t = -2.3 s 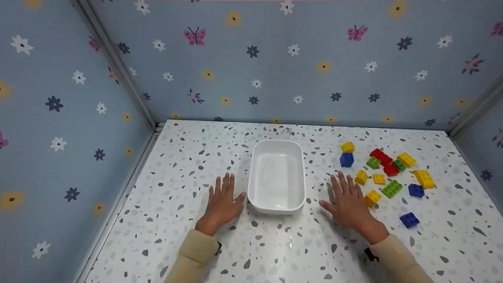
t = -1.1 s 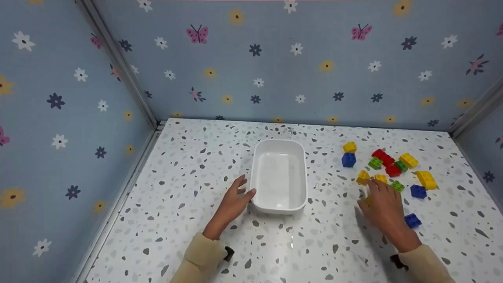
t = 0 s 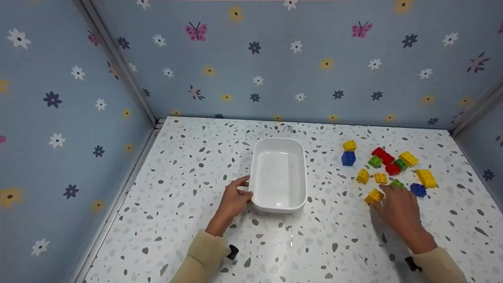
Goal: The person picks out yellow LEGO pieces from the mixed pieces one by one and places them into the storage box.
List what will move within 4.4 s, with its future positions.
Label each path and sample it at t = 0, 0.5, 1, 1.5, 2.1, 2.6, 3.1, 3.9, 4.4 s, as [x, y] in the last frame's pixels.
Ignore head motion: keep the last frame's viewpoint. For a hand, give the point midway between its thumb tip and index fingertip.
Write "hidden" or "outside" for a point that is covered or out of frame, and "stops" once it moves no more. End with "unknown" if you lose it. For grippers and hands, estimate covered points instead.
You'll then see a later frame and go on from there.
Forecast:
yellow LEGO brick: [374, 197] [373, 197] [370, 195] [366, 188] [359, 183] [351, 178] [341, 172] [318, 167] [306, 168]
right hand: [370, 192] [366, 193] [363, 191] [360, 184] [354, 180] [346, 175] [335, 170] [312, 165] [300, 165]

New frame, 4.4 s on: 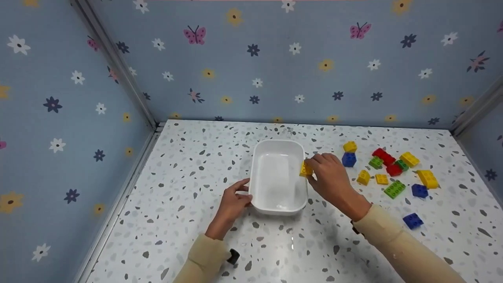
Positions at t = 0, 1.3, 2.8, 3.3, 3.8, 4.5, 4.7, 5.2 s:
yellow LEGO brick: [306, 170] [283, 182] [271, 194] stops
right hand: [300, 167] [278, 179] [267, 188] [267, 188] [267, 188] [284, 176] [292, 173] [310, 172]

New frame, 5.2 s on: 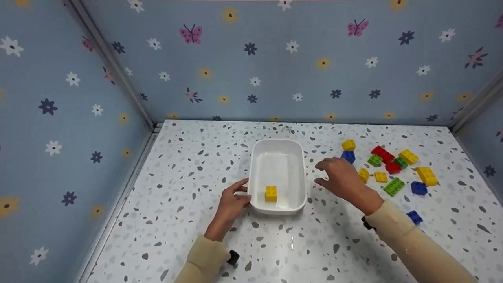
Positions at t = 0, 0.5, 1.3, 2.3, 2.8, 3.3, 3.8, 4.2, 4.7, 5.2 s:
yellow LEGO brick: [364, 175] [364, 175] [364, 175] [362, 176] [362, 176] [361, 175] [355, 171] [349, 169] [341, 167] [332, 165]
right hand: [309, 171] [325, 170] [346, 170] [355, 172] [355, 171] [355, 169] [351, 167] [344, 165] [335, 164] [328, 162]

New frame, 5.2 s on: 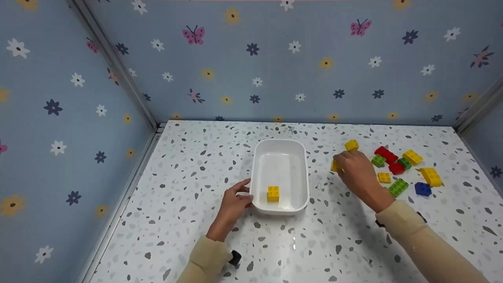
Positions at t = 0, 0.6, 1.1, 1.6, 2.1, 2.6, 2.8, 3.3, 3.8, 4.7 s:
yellow LEGO brick: [335, 166] [324, 164] [315, 165] [307, 165] [297, 167] [290, 168] [288, 169] [284, 170] [279, 170] [273, 171]
right hand: [330, 162] [317, 161] [310, 162] [300, 161] [290, 163] [285, 163] [283, 164] [278, 165] [274, 164] [267, 164]

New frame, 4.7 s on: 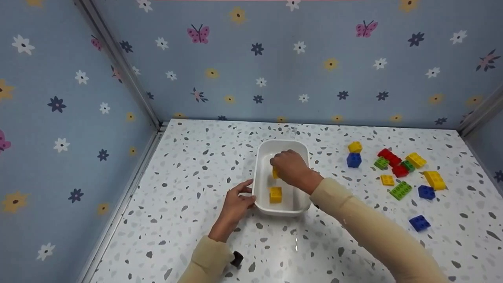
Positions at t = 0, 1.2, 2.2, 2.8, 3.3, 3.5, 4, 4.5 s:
right hand: [270, 165] [268, 171] [277, 164] [301, 154] [330, 148] [340, 147] [353, 143] [357, 143]

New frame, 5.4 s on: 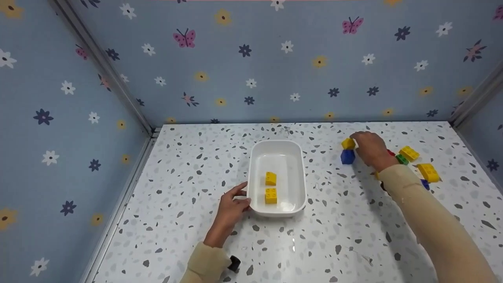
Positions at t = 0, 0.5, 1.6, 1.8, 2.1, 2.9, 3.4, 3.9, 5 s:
yellow LEGO brick: [348, 144] [348, 144] [348, 142] [346, 141] [341, 141] [325, 144] [315, 146] [304, 147] [280, 156]
right hand: [348, 140] [346, 140] [347, 136] [344, 136] [339, 136] [322, 139] [312, 142] [301, 143] [277, 152]

